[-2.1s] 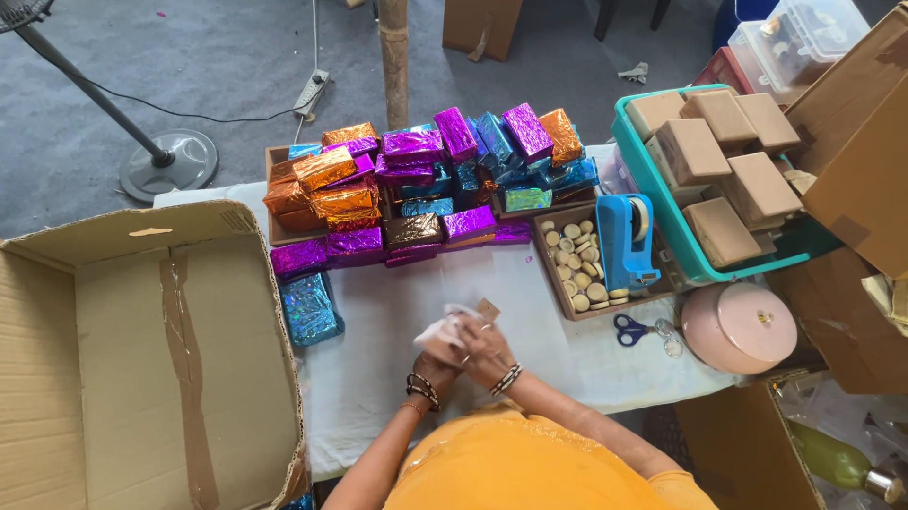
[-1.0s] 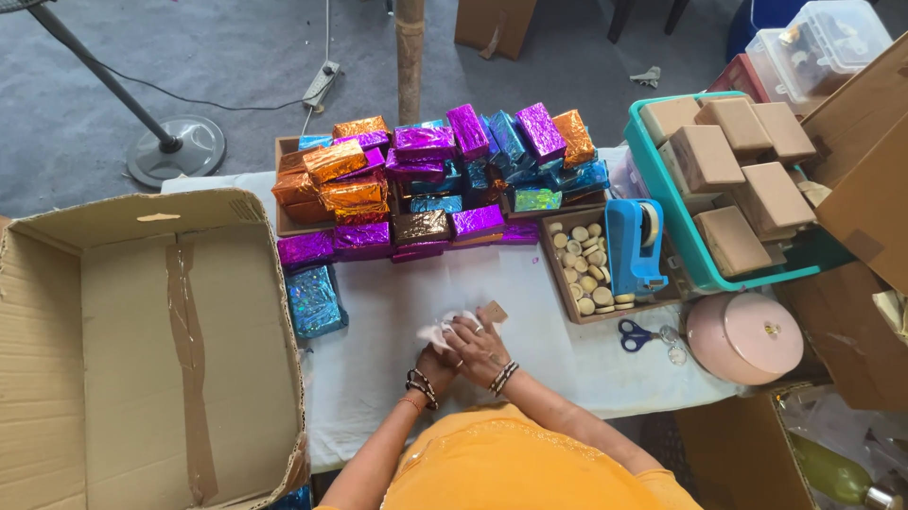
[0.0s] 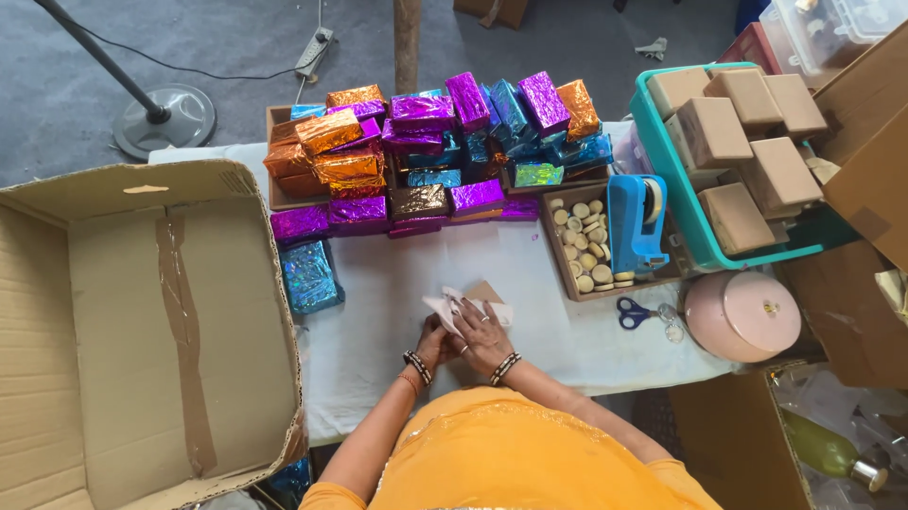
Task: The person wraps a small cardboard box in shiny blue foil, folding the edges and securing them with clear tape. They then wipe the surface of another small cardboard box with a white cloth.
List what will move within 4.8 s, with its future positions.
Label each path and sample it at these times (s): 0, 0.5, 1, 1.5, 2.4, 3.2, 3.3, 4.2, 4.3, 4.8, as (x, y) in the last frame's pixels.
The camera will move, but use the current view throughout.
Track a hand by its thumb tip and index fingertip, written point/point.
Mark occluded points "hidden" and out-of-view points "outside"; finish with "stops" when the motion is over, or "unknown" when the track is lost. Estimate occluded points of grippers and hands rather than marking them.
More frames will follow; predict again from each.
small brown cardboard box: (474, 307) (471, 319) (462, 309) (463, 297) (455, 306) (454, 305) (455, 306) (461, 301) (457, 305) (467, 300)
white wiping cloth: (458, 309) (508, 281) (471, 277) (502, 277) (439, 295) (431, 302) (448, 283) (439, 303) (462, 278) (427, 314)
left hand: (456, 319)/(461, 315) (445, 318)/(446, 315) (434, 315)/(436, 321) (457, 321)/(440, 293) (450, 327)/(437, 308) (449, 327)/(444, 312) (448, 328)/(438, 302) (460, 335)/(427, 293) (460, 335)/(429, 300) (458, 330)/(437, 296)
right hand: (455, 340)/(450, 313) (515, 292)/(517, 287) (475, 297)/(475, 282) (510, 286)/(511, 281) (444, 315)/(442, 284) (447, 315)/(436, 288) (464, 299)/(462, 272) (456, 330)/(438, 301) (471, 303)/(468, 273) (437, 345)/(423, 315)

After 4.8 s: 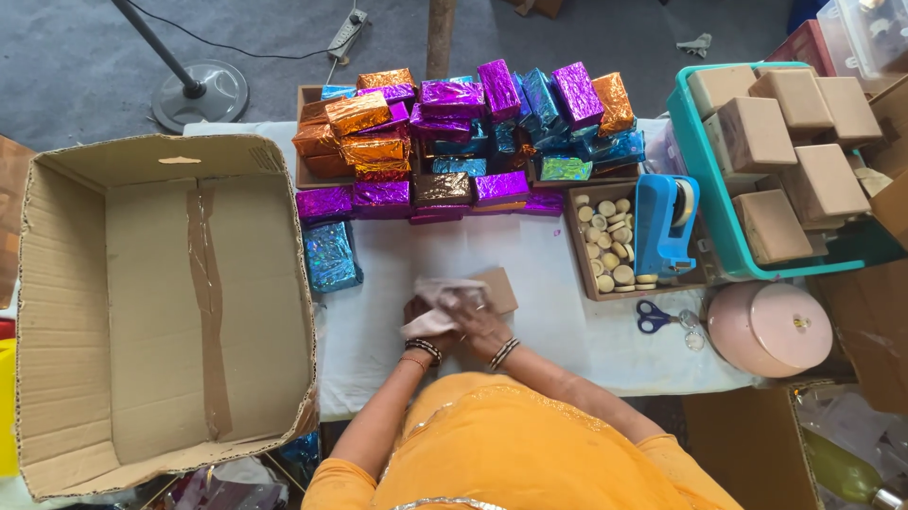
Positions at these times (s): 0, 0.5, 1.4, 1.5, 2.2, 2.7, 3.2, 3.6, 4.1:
white wiping cloth: (441, 306) (453, 288) (476, 278) (501, 267) (497, 272) (455, 296) (459, 293) (450, 277) (474, 266)
left hand: (472, 323)/(452, 288) (471, 329)/(452, 290) (473, 329)/(446, 284) (470, 327)/(446, 285) (470, 327)/(445, 286) (476, 320)/(465, 307) (476, 326)/(471, 298) stops
right hand: (449, 337)/(437, 306) (473, 311)/(466, 291) (495, 303)/(488, 275) (510, 293)/(508, 265) (513, 295)/(508, 270) (471, 327)/(460, 298) (473, 317)/(465, 295) (467, 304)/(470, 280) (487, 282)/(489, 267)

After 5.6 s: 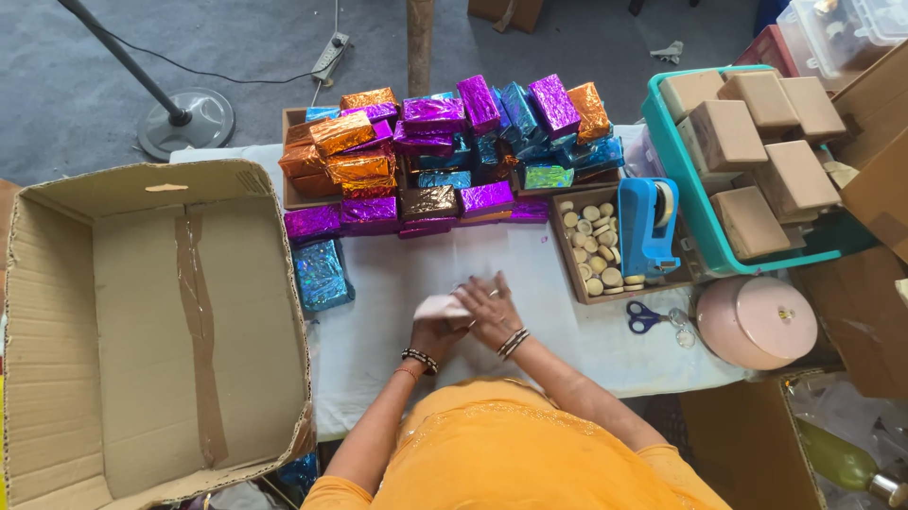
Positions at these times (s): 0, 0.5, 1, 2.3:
white wiping cloth: (444, 305) (476, 269) (473, 281) (453, 283)
left hand: (469, 330)/(463, 313) (466, 331)/(454, 304) (469, 327)/(454, 302) (456, 336)/(432, 287)
right hand: (466, 323)/(454, 293) (491, 286)/(492, 268) (488, 296)/(485, 274) (475, 306)/(469, 268)

